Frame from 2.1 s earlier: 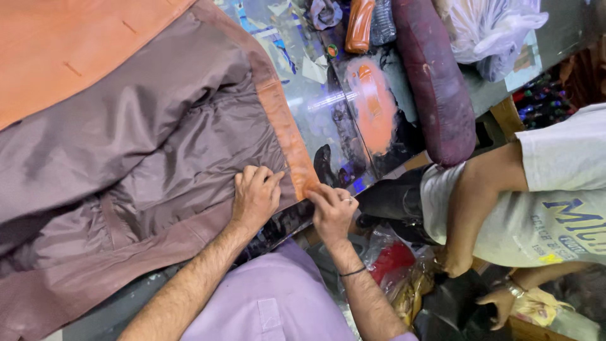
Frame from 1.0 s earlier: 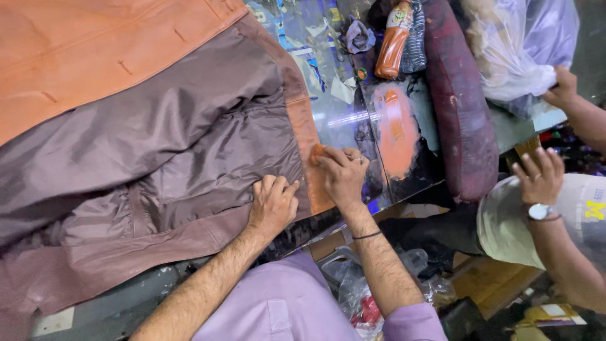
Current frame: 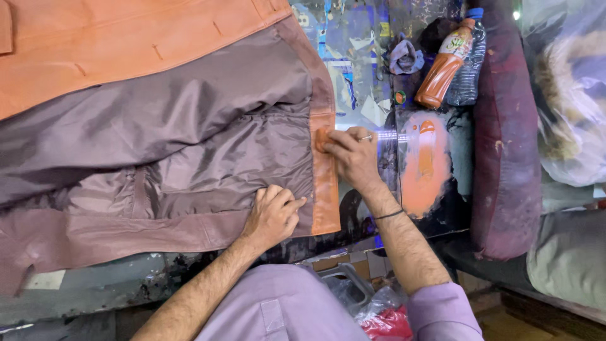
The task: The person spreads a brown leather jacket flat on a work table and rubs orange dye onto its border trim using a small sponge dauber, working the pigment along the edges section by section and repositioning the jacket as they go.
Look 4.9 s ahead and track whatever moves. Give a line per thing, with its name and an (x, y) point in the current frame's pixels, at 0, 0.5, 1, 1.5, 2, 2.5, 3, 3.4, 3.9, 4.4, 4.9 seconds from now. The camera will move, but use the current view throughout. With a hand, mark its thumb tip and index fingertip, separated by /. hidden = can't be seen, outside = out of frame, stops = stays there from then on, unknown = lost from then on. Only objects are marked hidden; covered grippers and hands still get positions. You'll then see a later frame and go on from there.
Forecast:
small orange sponge dauber: (323, 140) (324, 117) (324, 153) (328, 171) (330, 204) (328, 127) (409, 202) (418, 223) (430, 189) (434, 136) (442, 190)
left hand: (295, 214)/(305, 201) (306, 117)/(308, 89) (302, 121)/(302, 86) (302, 125)/(303, 94) (300, 130)/(303, 100) (295, 126)/(294, 101) (471, 304)/(536, 221) outside (389, 209)/(396, 140) (303, 124)/(290, 80) (301, 47)/(293, 46)
right hand: (335, 149)/(327, 145) (343, 126)/(330, 123) (341, 164)/(328, 159) (343, 181)/(330, 175) (344, 213)/(332, 206) (336, 139)/(329, 133) (401, 216)/(409, 207) (405, 227)/(415, 220) (420, 200)/(430, 193) (429, 148)/(431, 140) (439, 197)/(443, 188)

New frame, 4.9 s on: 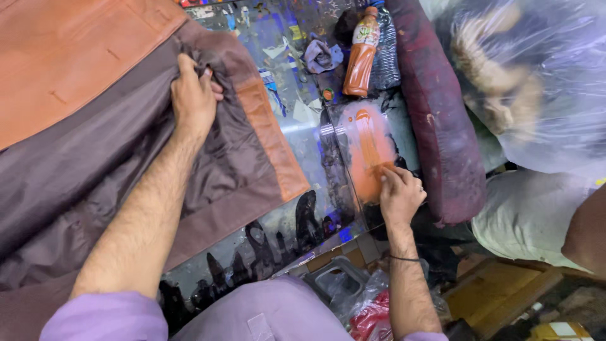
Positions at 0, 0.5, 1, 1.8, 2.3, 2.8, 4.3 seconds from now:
small orange sponge dauber: (383, 171) (375, 180) (264, 223) (236, 188) (232, 176) (232, 189) (238, 177)
left hand: (208, 70)/(200, 70) (260, 173)/(279, 157) (226, 213)/(239, 174) (202, 218)/(213, 160) (199, 178)/(212, 145) (197, 179)/(210, 143) (195, 179)/(206, 143)
right hand: (383, 178)/(384, 169) (374, 187)/(377, 178) (267, 235)/(273, 224) (229, 202)/(224, 193) (230, 187)/(230, 178) (224, 203)/(222, 194) (228, 184)/(228, 176)

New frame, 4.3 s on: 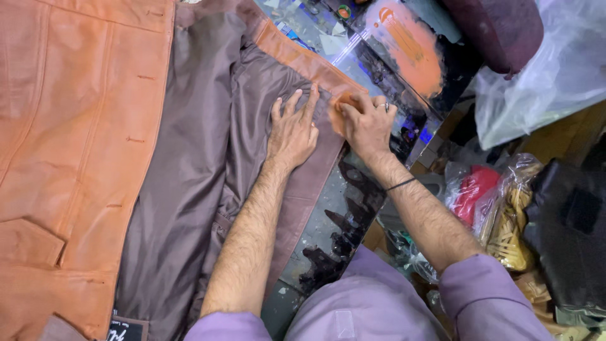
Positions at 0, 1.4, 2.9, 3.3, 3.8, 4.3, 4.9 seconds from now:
small orange sponge dauber: (347, 104) (333, 116) (318, 154) (336, 143) (333, 142) (323, 174) (302, 183)
left hand: (312, 127)/(313, 85) (296, 120)/(300, 77) (317, 196)/(285, 155) (317, 197)/(286, 156) (317, 196)/(287, 156) (308, 222)/(284, 186) (304, 229)/(269, 195)
right hand: (341, 117)/(338, 108) (335, 135)/(330, 129) (329, 167)/(322, 162) (351, 150)/(341, 147) (342, 155)/(332, 156) (339, 178)/(328, 173) (308, 190)/(303, 186)

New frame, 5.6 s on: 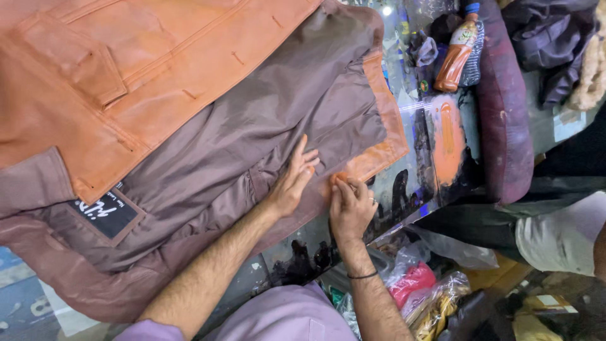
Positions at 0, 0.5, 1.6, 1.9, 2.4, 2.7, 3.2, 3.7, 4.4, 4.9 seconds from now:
small orange sponge dauber: (338, 180) (325, 184) (345, 173) (342, 171) (362, 167) (359, 164) (332, 179) (342, 172) (361, 167) (344, 171)
left hand: (310, 168)/(303, 136) (299, 160)/(297, 134) (326, 143)/(336, 123) (324, 143)/(333, 124) (328, 140)/(336, 121) (350, 132)/(356, 110) (345, 128)/(353, 109) (342, 130)/(350, 112) (338, 131)/(346, 115) (338, 134)/(343, 116)
right hand: (330, 191)/(330, 185) (321, 194)/(322, 187) (337, 184)/(338, 179) (334, 183)/(335, 177) (358, 176)/(359, 169) (352, 171)/(354, 163) (336, 183)/(336, 177) (334, 189)/(331, 181) (353, 180)/(354, 170) (348, 180)/(346, 169)

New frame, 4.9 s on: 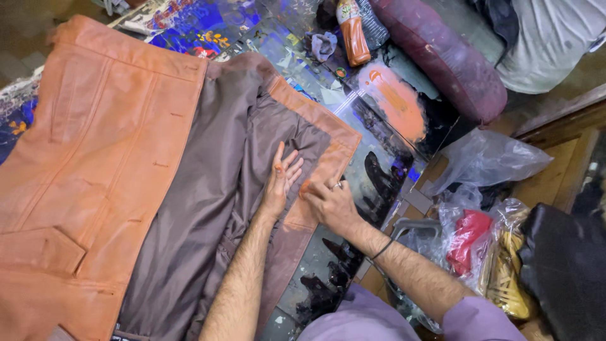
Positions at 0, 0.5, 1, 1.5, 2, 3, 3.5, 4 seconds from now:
small orange sponge dauber: (309, 189) (334, 153) (318, 167) (330, 151) (322, 185) (309, 213) (306, 205) (330, 168)
left hand: (276, 167)/(280, 144) (286, 163)/(287, 141) (297, 137)/(295, 116) (299, 140)/(298, 118) (302, 141)/(300, 119) (302, 143)/(302, 121) (295, 183)/(282, 158) (300, 275)/(286, 253)
right hand: (316, 194)/(309, 187) (335, 171)/(333, 164) (327, 174)/(318, 166) (339, 160)/(331, 152) (342, 185)/(333, 183) (329, 222)/(318, 218) (324, 225)/(313, 220) (343, 179)/(339, 174)

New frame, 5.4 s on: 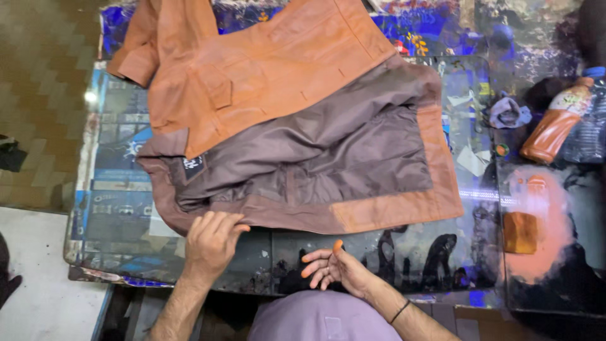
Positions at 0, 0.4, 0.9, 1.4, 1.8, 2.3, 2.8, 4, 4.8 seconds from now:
brown and orange leather jacket: (289, 128) (286, 126) (274, 135) (217, 85) outside (197, 93) (211, 118) (224, 142) (224, 142)
left hand: (248, 230)/(240, 221) (239, 214)/(236, 206) (206, 139)/(206, 122) outside outside (101, 108)/(112, 110) unknown
right hand: (339, 242)/(306, 261) (309, 212)/(268, 234) (279, 216)/(256, 232) (306, 157)/(287, 160) outside (352, 142)/(328, 152) (299, 220)/(313, 203) (382, 204)/(397, 184) (471, 233)/(507, 225)

